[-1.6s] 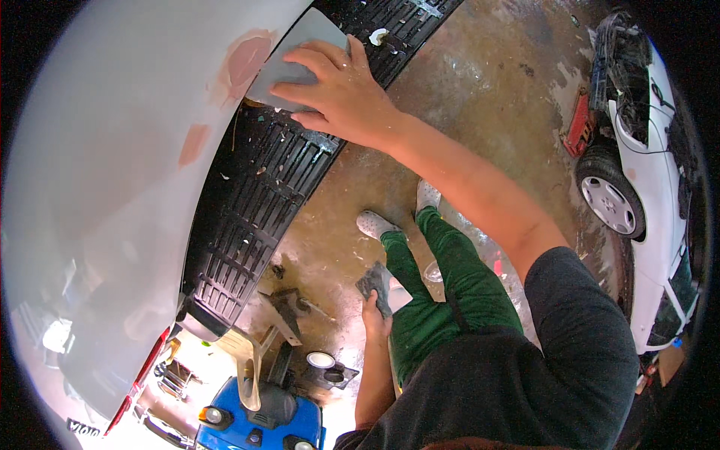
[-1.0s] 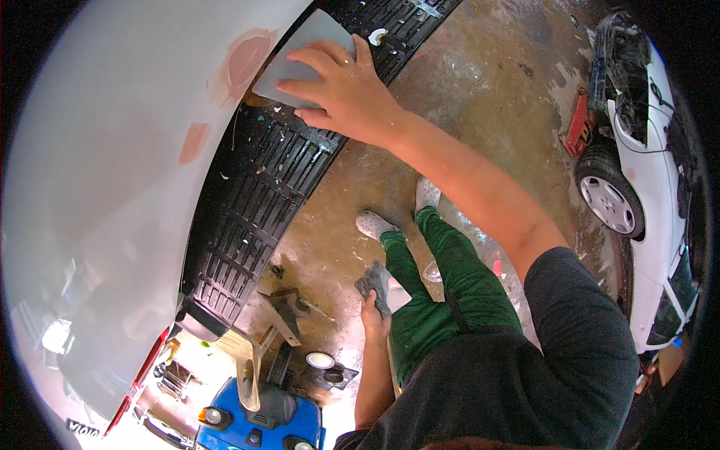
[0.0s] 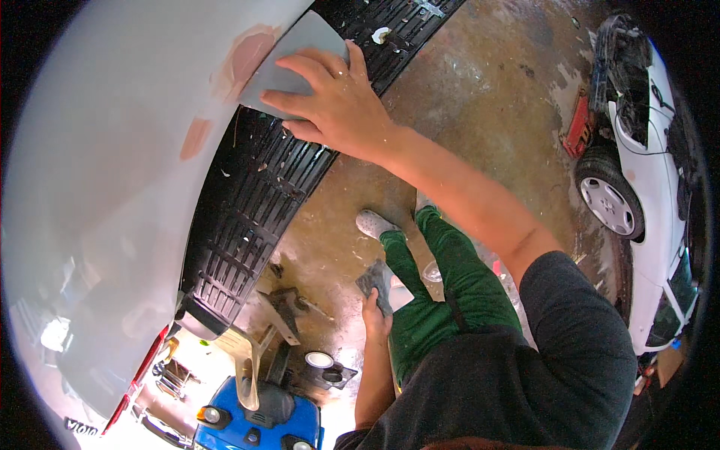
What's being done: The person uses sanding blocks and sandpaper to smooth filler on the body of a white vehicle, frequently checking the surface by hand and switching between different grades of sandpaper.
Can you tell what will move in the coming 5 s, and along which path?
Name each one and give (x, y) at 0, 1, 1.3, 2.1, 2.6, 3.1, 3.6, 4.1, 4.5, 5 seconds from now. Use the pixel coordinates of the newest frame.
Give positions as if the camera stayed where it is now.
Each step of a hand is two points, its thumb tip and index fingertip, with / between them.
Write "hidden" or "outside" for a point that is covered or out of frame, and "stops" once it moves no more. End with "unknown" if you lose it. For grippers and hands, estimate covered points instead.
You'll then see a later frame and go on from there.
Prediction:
light gray metal putty spreader: (295, 65) (608, 307) (516, 397) (637, 325) (665, 259) hidden (668, 118) hidden hidden (242, 48)
dark metal putty plate with pink filler: (385, 288) (402, 301) (460, 348) hidden (667, 268) hidden hidden (405, 376) (473, 181) (506, 173)
left hand: (375, 289)/(374, 280) (372, 322)/(367, 270) (442, 368)/(451, 321) unknown
right hand: (294, 126)/(271, 102) (602, 336)/(615, 287) (506, 391)/(497, 427) (619, 339)/(625, 344) (649, 272)/(661, 269) unknown

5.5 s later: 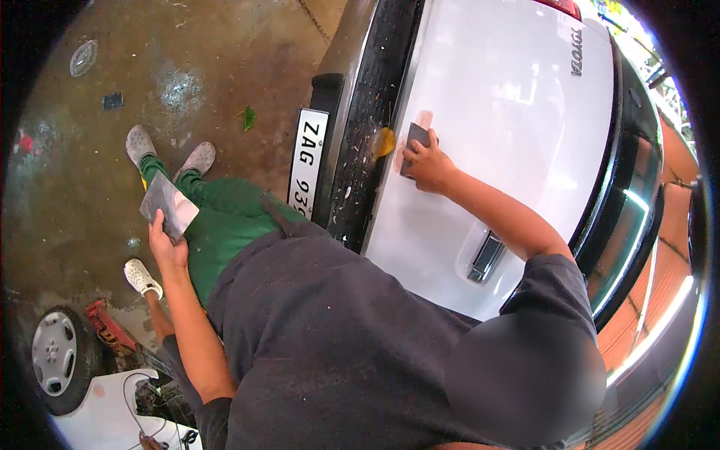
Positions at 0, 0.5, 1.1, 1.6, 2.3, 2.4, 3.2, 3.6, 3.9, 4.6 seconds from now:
light gray metal putty spreader: (416, 151) (420, 147) (419, 142) (430, 141) (414, 148) (413, 148) (422, 144) (422, 136) (433, 142) (430, 149)
right hand: (420, 180)/(411, 173) (426, 180)/(415, 172) (426, 173)/(414, 160) (435, 175)/(427, 165) (419, 182)/(410, 174) (417, 182)/(408, 174) (429, 175)/(417, 158) (426, 171)/(420, 156) (431, 175)/(428, 169) (419, 181)/(420, 174)

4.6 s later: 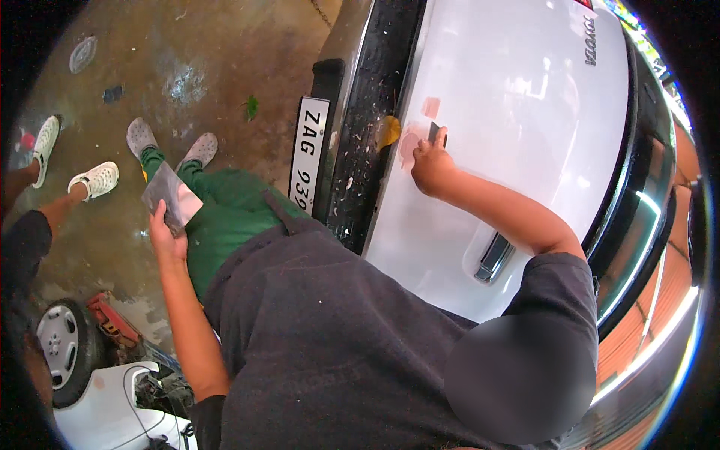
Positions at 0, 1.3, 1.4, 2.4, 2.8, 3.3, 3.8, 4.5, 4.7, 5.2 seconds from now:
light gray metal putty spreader: (435, 142) (460, 99) (468, 116) (561, 7) (544, 33) (446, 112) (316, 210) (391, 146) stops
dark metal putty plate with pink filler: (172, 198) (202, 66) (220, 54) hidden hidden outside (183, 18) outside outside outside
left hand: (161, 201)/(161, 190) (166, 48)/(185, 26) (186, 39)/(206, 16) unknown
right hand: (424, 175)/(426, 168) (460, 177)/(451, 93) (465, 198)/(459, 100) (536, 16)/(574, 1) (553, 80)/(529, 18) (443, 193)/(434, 120) (307, 204)/(309, 213) (377, 112)/(393, 129) stops

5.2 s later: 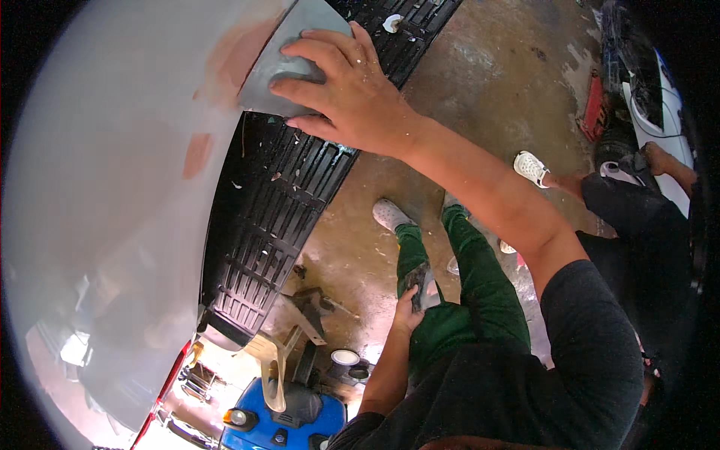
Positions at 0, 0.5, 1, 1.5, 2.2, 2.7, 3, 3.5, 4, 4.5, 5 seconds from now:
light gray metal putty spreader: (292, 58) (298, 61) (303, 48) (306, 39) (316, 33) (313, 41) (307, 54) (299, 65) (292, 69) (288, 80) (441, 248)
right hand: (302, 126)/(283, 98) (307, 123)/(284, 98) (315, 106)/(290, 76) (313, 100)/(296, 54) (320, 86)/(299, 45) (319, 94)/(295, 57) (313, 112)/(289, 86) (306, 132)/(282, 109) (300, 138)/(274, 115) (295, 146)/(270, 122) (451, 319)/(432, 243)

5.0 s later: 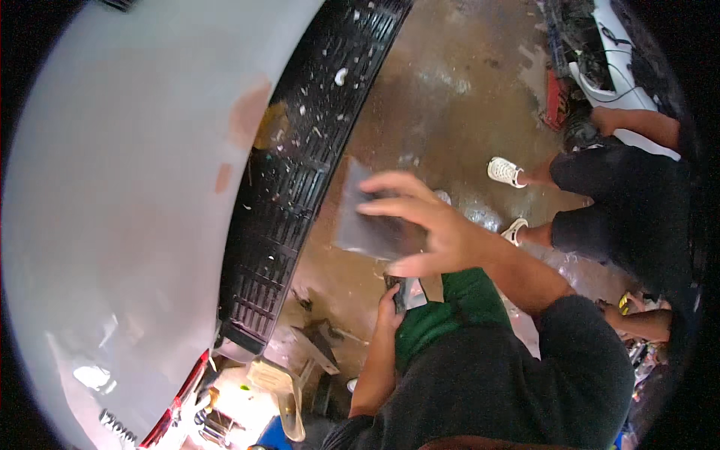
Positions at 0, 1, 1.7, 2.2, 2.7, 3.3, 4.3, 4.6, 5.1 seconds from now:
light gray metal putty spreader: (374, 214) (509, 272) (466, 276) (562, 140) (578, 88) hidden hidden hidden hidden
dark metal putty plate with pink filler: (406, 290) (413, 263) (395, 196) (477, 99) (535, 2) outside hidden hidden hidden
left hand: (396, 285)/(401, 278) (393, 270)/(391, 225) (386, 227)/(359, 181) (476, 97)/(457, 79) outside unknown
right hand: (397, 266)/(365, 210) (507, 293)/(492, 279) (467, 297)/(440, 294) (549, 186)/(557, 163) (586, 98)/(583, 84) unknown

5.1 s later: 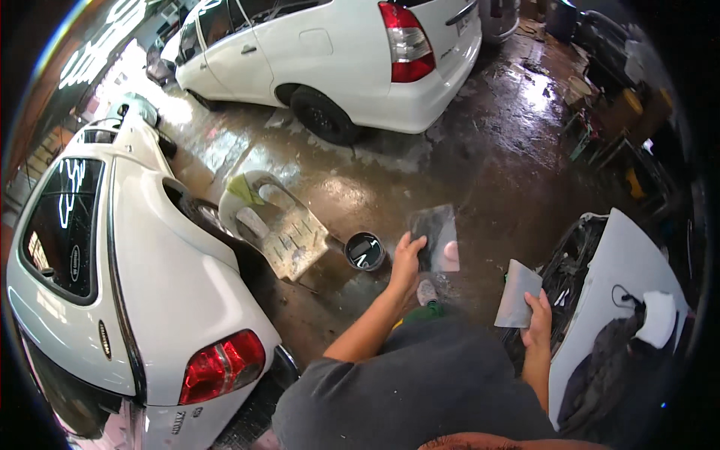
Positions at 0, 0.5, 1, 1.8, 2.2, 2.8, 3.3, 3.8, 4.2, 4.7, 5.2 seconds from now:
light gray metal putty spreader: (519, 296) (528, 229) (540, 134) (579, 91) (556, 64) (512, 44) (526, 76) (525, 67) (517, 58) (529, 57) (520, 70)
dark metal putty plate with pink filler: (434, 238) (459, 159) (492, 90) (531, 86) (528, 61) (509, 52) (501, 56) (516, 72) (518, 64) (517, 57) (520, 66)
left hand: (424, 239)/(425, 230) (443, 148)/(452, 150) (498, 83)/(502, 91) (525, 80)/(522, 85) (523, 57)/(521, 58) (507, 50)/(500, 51) (507, 57)/(497, 62) (518, 72)/(509, 73) (523, 64)/(512, 67) (520, 56)/(512, 58) (522, 66)/(514, 68)
right hand: (527, 295)/(526, 282) (538, 225)/(534, 217) (548, 129)/(537, 125) (583, 89)/(579, 87) (558, 71)/(556, 59) (525, 54)/(515, 46) (533, 80)/(528, 76) (532, 73)/(529, 67) (524, 62)/(520, 59) (539, 68)/(533, 59) (532, 82)/(524, 71)

